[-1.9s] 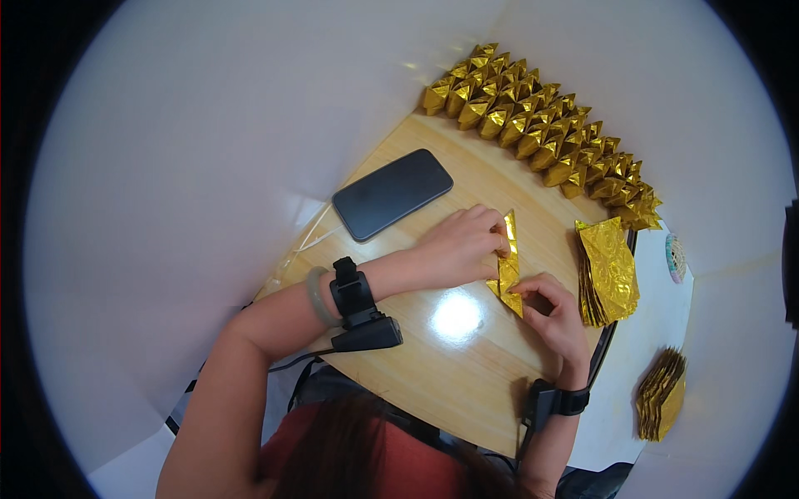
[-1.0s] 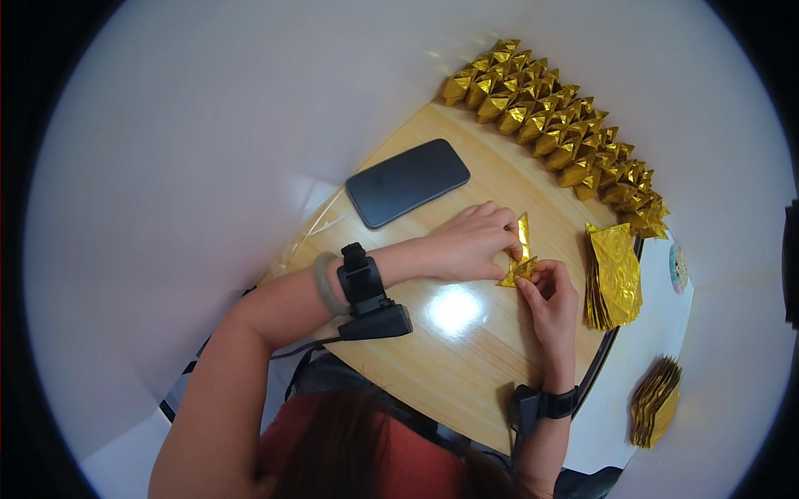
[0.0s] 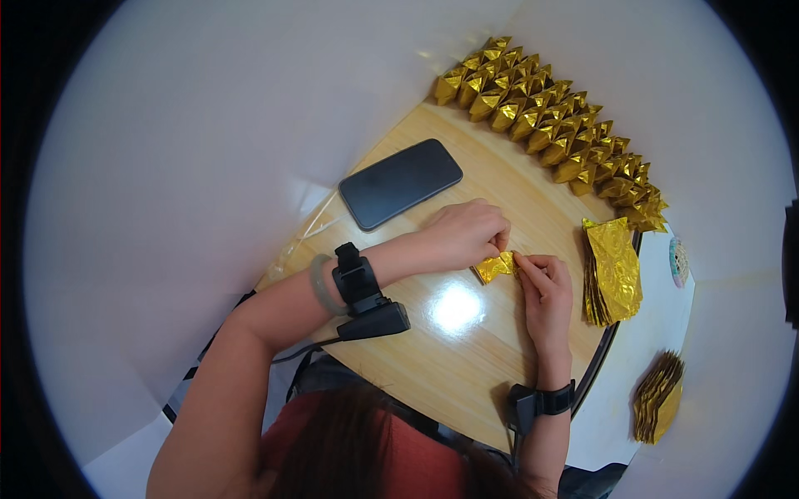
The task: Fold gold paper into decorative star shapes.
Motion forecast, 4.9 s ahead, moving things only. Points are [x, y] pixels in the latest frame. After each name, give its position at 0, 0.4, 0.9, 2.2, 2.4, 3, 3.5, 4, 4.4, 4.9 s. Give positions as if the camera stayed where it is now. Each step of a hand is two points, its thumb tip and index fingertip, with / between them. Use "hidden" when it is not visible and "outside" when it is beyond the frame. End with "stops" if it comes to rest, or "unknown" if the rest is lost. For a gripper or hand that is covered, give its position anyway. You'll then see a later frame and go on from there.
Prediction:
folded gold paper ornament: [496, 266] [494, 264] [500, 264] [519, 269] [535, 245] [511, 273] [508, 274] [500, 269] stops
left hand: [495, 254]/[493, 248] [492, 253]/[499, 241] [491, 253]/[497, 245] [517, 260]/[518, 250] [524, 242]/[521, 236] [493, 268]/[493, 258] [492, 268]/[498, 258] [506, 255]/[503, 246] [498, 256]/[496, 252] [496, 258]/[497, 253]
right hand: [522, 274]/[519, 257] [518, 277]/[521, 257] [530, 279]/[526, 268] [519, 268]/[543, 246] [527, 270]/[541, 249] [541, 286]/[529, 273] [529, 279]/[539, 253] [512, 279]/[519, 262] [516, 287]/[530, 265] [507, 286]/[519, 263]

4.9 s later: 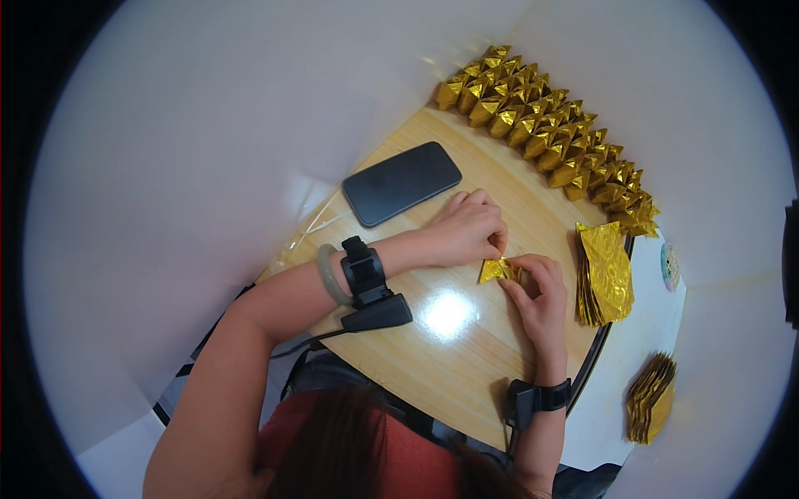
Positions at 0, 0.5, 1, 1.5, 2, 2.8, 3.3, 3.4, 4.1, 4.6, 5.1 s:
folded gold paper ornament: [498, 269] [501, 272] [500, 271] [521, 257] [525, 261] [537, 263] [533, 261] [533, 264] [532, 269] [539, 269] [531, 301]
left hand: [492, 259]/[493, 254] [485, 264]/[501, 258] [487, 268]/[496, 254] [509, 262]/[508, 251] [516, 262]/[513, 258] [518, 255]/[526, 247] [514, 264]/[524, 258] [516, 261]/[522, 254] [522, 252]/[526, 251] [523, 250]/[527, 244] [512, 298]/[524, 289]
right hand: [503, 286]/[515, 264] [522, 285]/[521, 276] [518, 278]/[530, 262] [525, 269]/[537, 258] [532, 269]/[531, 268] [530, 274]/[531, 268] [527, 274]/[531, 263] [528, 275]/[527, 270] [549, 264]/[527, 247] [559, 264]/[539, 257] [534, 271]/[519, 275]

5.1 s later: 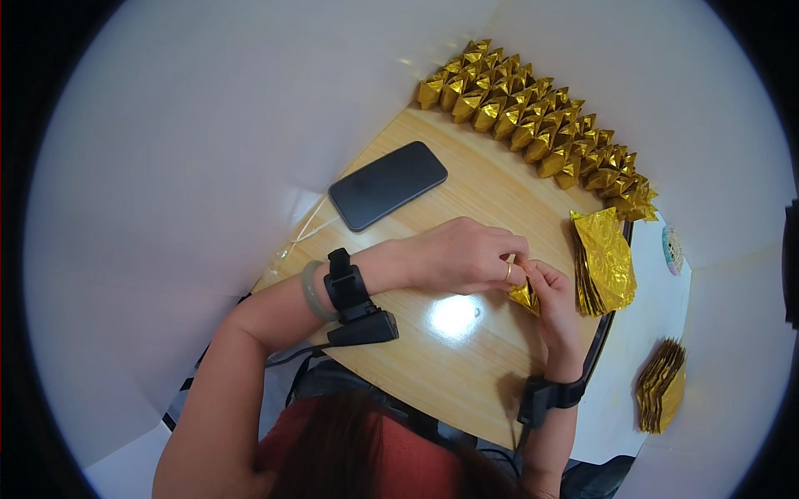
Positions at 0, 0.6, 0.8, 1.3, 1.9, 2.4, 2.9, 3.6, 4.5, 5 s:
folded gold paper ornament: [524, 293] [502, 280] [504, 279] [509, 280] [612, 181] [590, 174] [596, 179] stops
left hand: [505, 291]/[515, 281] [491, 282]/[493, 276] [486, 282]/[489, 275] [486, 283]/[491, 277] [481, 264]/[497, 226] unknown
right hand: [527, 262]/[512, 268] [526, 301]/[524, 281] [526, 298]/[524, 283] [527, 295]/[530, 284] [622, 203]/[626, 201] [578, 181]/[582, 181] [583, 190]/[589, 177] [553, 201]/[549, 191] [576, 269]/[602, 248] [578, 271]/[607, 257]

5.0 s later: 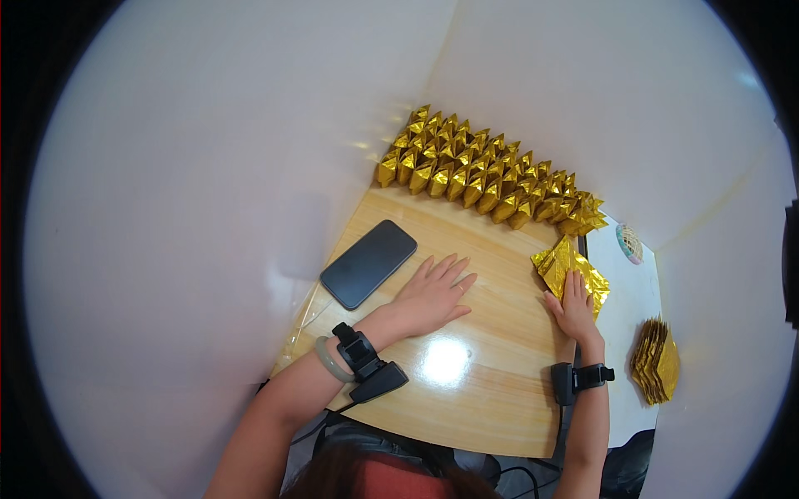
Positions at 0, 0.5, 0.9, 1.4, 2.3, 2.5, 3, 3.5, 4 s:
gold foil paper sheet: [573, 271] [578, 272] [497, 303] [470, 288] [486, 289] [488, 287] [486, 278] stops
right hand: [547, 293]/[570, 272] [585, 278]/[584, 271] [519, 270]/[527, 274] [478, 311]/[488, 264] [481, 329]/[491, 290] [486, 325]/[496, 290] [506, 299]/[522, 264] [507, 295]/[529, 258] [471, 317]/[491, 271]

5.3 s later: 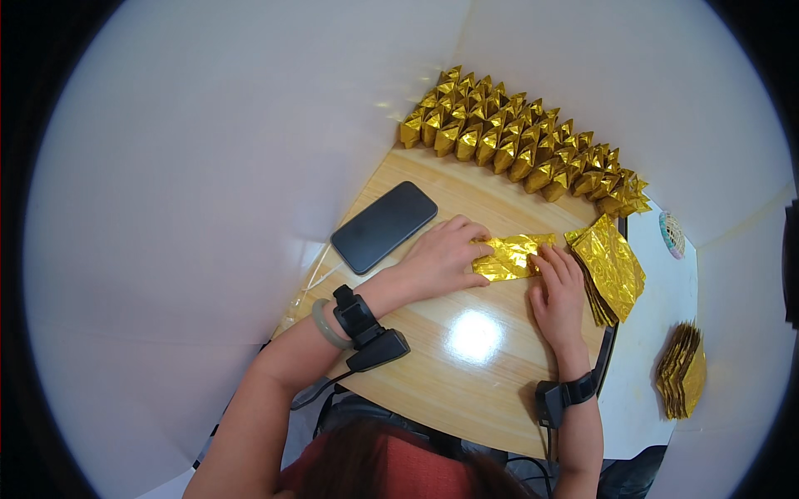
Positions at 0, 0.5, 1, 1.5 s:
left hand: [483, 280]/[490, 252] [474, 264]/[490, 255] [496, 258]/[498, 253] [494, 227]/[497, 223]
right hand: [530, 282]/[534, 258] [506, 295]/[512, 274] [528, 283]/[534, 258] [518, 294]/[518, 262]

